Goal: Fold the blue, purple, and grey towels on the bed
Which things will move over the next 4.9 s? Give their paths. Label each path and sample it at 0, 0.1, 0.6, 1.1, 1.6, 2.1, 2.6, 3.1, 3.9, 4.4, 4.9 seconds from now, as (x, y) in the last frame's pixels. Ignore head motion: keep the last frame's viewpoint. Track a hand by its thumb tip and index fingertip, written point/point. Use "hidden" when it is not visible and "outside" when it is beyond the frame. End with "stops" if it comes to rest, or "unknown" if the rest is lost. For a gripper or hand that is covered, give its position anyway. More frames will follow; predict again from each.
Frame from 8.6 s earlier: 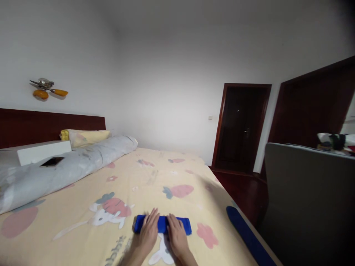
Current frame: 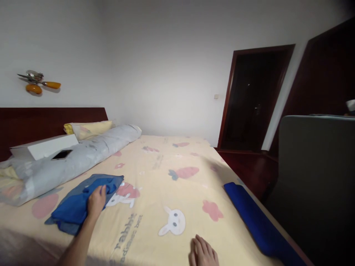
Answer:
bright blue towel: (84, 199) (98, 204) (164, 233) (182, 229) (183, 225) (178, 225) (171, 227) (173, 226) (172, 216) stops
left hand: (106, 188)/(108, 190) (124, 191)/(125, 194) (178, 210)/(181, 210) (155, 208)/(156, 205) (167, 217)/(171, 217) (152, 205)/(153, 206) (114, 214)/(115, 218) (131, 197)/(131, 197) (127, 186)/(127, 178) (127, 194)/(124, 186) (117, 213)/(116, 207)

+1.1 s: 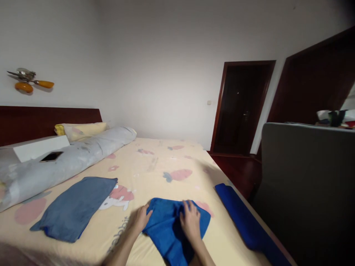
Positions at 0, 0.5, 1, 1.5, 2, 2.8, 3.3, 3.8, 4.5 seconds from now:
bright blue towel: (175, 229) (176, 226) (171, 226) (165, 228) (166, 227) (166, 217) (164, 218) stops
left hand: (149, 210)/(150, 207) (160, 218)/(164, 218) (146, 206)/(147, 208) (106, 218)/(108, 221) (124, 199)/(124, 200) (121, 188)/(120, 181) (120, 196)/(118, 189) (110, 216)/(109, 210) (92, 231)/(92, 228)
right hand: (182, 211)/(182, 202) (162, 211)/(163, 214) (179, 213)/(177, 217) (235, 227)/(232, 230) (205, 220)/(204, 217) (216, 194)/(214, 191) (209, 205)/(208, 195) (222, 234)/(222, 225) (230, 232)/(238, 240)

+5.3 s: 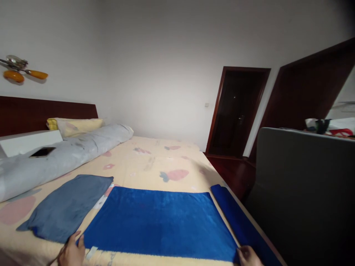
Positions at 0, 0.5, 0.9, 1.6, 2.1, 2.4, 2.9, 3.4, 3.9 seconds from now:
left hand: (80, 235)/(80, 232) (152, 225)/(157, 210) (150, 224)/(149, 211) (108, 226)/(110, 212) (151, 206)/(151, 198) (121, 202)/(120, 194) (155, 204)/(157, 196) (127, 195)/(123, 188) (123, 193)/(118, 188)

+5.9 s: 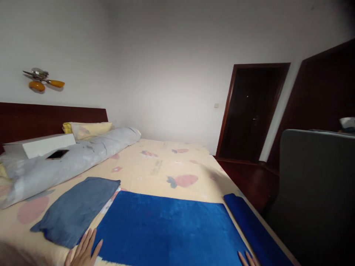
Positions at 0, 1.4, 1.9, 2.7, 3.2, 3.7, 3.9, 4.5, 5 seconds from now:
bright blue towel: (168, 228) (168, 228) (164, 224) (168, 210) (167, 201) (165, 199) (165, 198) (166, 199) (172, 168)
left hand: (74, 252)/(93, 227) (174, 205)/(173, 199) (173, 198)/(171, 194) (150, 160)/(149, 160) (140, 162)/(142, 159) (139, 164)/(138, 166) (138, 163)/(136, 167) (142, 159)/(138, 166) (147, 146)/(147, 149)

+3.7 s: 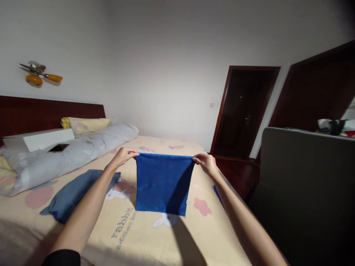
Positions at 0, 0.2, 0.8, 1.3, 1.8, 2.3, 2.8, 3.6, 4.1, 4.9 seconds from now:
bright blue towel: (163, 183) (163, 182) (164, 184) (168, 159) (164, 200) (162, 214) stops
left hand: (140, 155)/(139, 157) (139, 154)/(137, 158) (142, 151)/(139, 157) (147, 140)/(147, 143) (134, 216)/(135, 218) (128, 242)/(129, 239) (156, 230)/(163, 217) (142, 229)/(146, 216) (158, 224)/(159, 213) (150, 234)/(149, 220)
right hand: (191, 157)/(193, 159) (191, 156)/(194, 160) (189, 155)/(195, 164) (193, 142)/(191, 146) (190, 220)/(191, 230) (193, 251)/(193, 256) (165, 229)/(161, 215) (176, 229)/(175, 217) (165, 225)/(166, 214) (167, 232)/(168, 220)

